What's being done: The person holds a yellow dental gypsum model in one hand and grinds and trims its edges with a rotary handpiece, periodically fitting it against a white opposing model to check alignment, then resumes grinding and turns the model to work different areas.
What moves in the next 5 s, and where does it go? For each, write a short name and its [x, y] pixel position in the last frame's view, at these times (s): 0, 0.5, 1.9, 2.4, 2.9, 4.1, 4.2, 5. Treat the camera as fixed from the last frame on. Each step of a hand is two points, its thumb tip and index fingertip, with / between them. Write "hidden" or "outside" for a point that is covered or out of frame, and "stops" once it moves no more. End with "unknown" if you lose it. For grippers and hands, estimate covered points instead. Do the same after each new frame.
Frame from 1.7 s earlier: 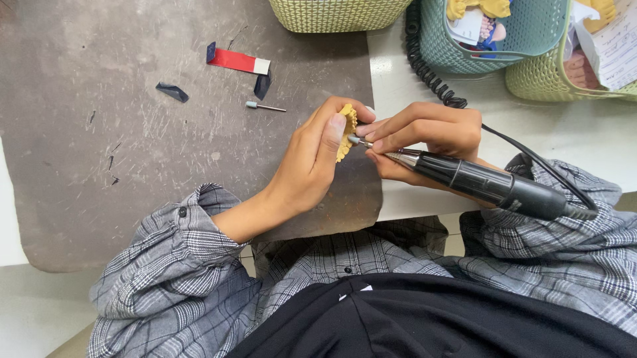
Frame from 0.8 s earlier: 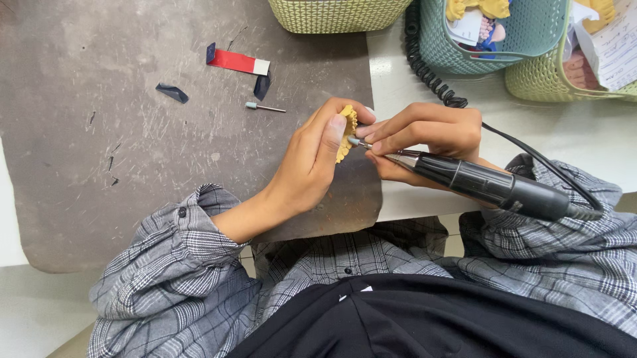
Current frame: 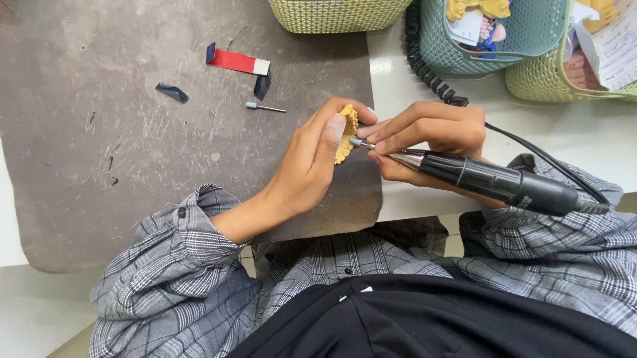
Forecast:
yellow dental model: [346, 132] [347, 133] [341, 120] [335, 116] [340, 117] [371, 131] [371, 133] [374, 139]
black rotary handpiece: [484, 178] [484, 177] [506, 153] [506, 152] [497, 151] [500, 159] [500, 161] [498, 165]
left hand: [337, 117]/[364, 118] [337, 116]/[362, 116] [346, 126]/[370, 106] [344, 123]/[353, 91] [349, 145]/[327, 88] [360, 151]/[343, 105] [364, 153]/[346, 106] [366, 158]/[348, 110]
right hand: [372, 156]/[380, 142] [373, 156]/[381, 142] [423, 123]/[442, 104] [423, 119]/[441, 98] [411, 122]/[426, 99] [405, 125]/[423, 115] [400, 128]/[420, 118] [397, 138]/[418, 125]

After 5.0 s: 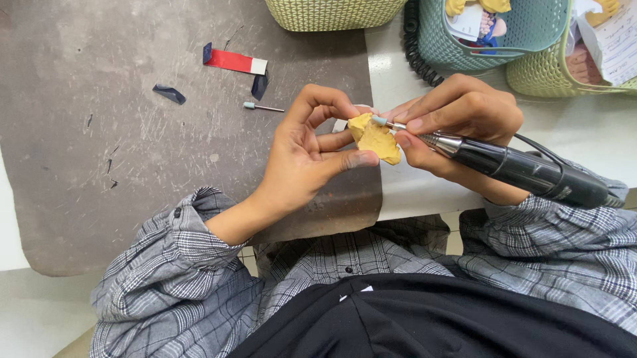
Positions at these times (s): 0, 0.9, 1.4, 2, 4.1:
black rotary handpiece: [501, 163] [510, 150] [511, 155] [508, 159] [502, 168]
left hand: [367, 157]/[348, 109] [363, 154]/[346, 108] [364, 154]/[349, 107] [364, 154]/[348, 107] [365, 160]/[345, 124]
right hand: [398, 137]/[418, 123] [409, 128]/[424, 126] [401, 131]/[422, 123] [401, 137]/[422, 124] [396, 144]/[413, 131]

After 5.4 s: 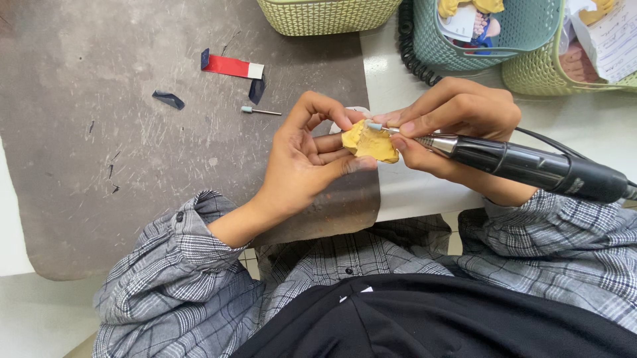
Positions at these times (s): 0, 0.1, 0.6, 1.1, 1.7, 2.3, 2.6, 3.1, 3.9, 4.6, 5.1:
yellow dental model: [370, 141] [371, 143] [372, 142] [368, 137] [341, 124] [321, 101] [321, 93] [341, 104] [362, 126] [355, 132] [352, 131]
black rotary handpiece: [503, 159] [510, 157] [503, 160] [528, 135] [506, 148] [412, 153] [433, 141] [445, 147] [450, 168] [458, 180] [454, 172]
white dental model: [356, 111] [356, 111] [356, 111] hidden hidden [350, 116] [362, 106] [382, 110] [385, 131] [380, 133] [378, 129]
left hand: [361, 158]/[340, 119] [361, 160]/[341, 121] [363, 159]/[342, 125] [359, 155]/[344, 108] [341, 126]/[355, 83] [318, 99]/[325, 54] [304, 90]/[312, 59] [312, 98]/[322, 82] [367, 166]/[373, 94] [367, 169]/[353, 123] [363, 166]/[349, 117]
right hand: [398, 138]/[412, 129] [397, 136]/[416, 127] [396, 138]/[413, 128] [420, 121]/[438, 111] [434, 106]/[449, 82] [363, 123]/[372, 106] [375, 101]/[402, 97] [386, 101]/[419, 100] [391, 122]/[430, 123] [398, 147]/[431, 141] [383, 166]/[424, 129]

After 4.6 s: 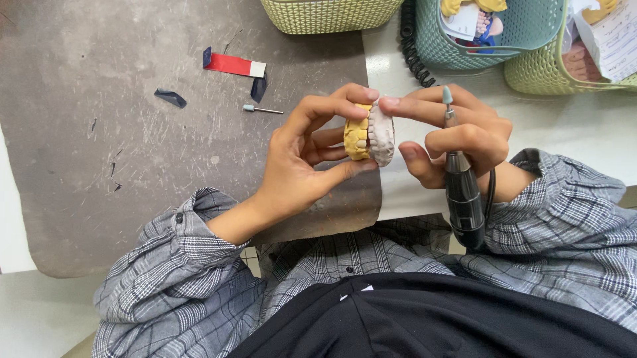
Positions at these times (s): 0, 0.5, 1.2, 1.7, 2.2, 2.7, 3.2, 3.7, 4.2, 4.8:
yellow dental model: [356, 131] [353, 130] [343, 90] [351, 101] [351, 100] [353, 102] [350, 96] [347, 97] [363, 117] [361, 113]
black rotary handpiece: [460, 179] [456, 172] [501, 142] [495, 142] [492, 142] [492, 142] [477, 161] [459, 166] [455, 168] [461, 167]
white dental model: [381, 132] [379, 128] [429, 96] [423, 98] [420, 97] [418, 97] [407, 119] [392, 121] [384, 122] [392, 115]
left hand: [368, 168]/[354, 122] [364, 165]/[350, 116] [325, 110]/[340, 45] [327, 121]/[353, 70] [333, 126]/[350, 66] [333, 127]/[356, 75] [324, 124]/[347, 69] [342, 131]/[344, 79] [363, 155]/[359, 86] [366, 154]/[358, 86]
right hand: [399, 146]/[432, 140] [384, 166]/[425, 129] [437, 126]/[472, 82] [429, 122]/[464, 84] [425, 122]/[460, 85] [423, 121]/[459, 86] [404, 150]/[449, 107] [389, 159]/[439, 122] [385, 161]/[431, 124] [388, 155]/[438, 120]

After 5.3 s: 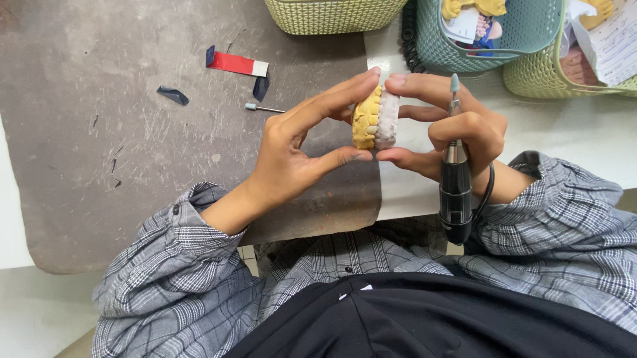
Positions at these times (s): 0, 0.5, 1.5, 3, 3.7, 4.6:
yellow dental model: [365, 117] [361, 121] [363, 118] [368, 112] [359, 136] [378, 157]
black rotary handpiece: [455, 169] [450, 166] [459, 158] [462, 158] [455, 158] [465, 168]
white dental model: [387, 117] [380, 121] [382, 118] [377, 128] [352, 119] [374, 138]
left hand: [368, 158]/[366, 92] [367, 161]/[358, 87] [368, 156]/[364, 83] [364, 147]/[353, 99] [333, 110]/[359, 109] [375, 196]/[360, 118]
right hand: [386, 158]/[429, 126] [381, 159]/[424, 123] [386, 151]/[432, 109] [390, 133]/[434, 108] [386, 135]/[427, 112] [387, 169]/[432, 129]

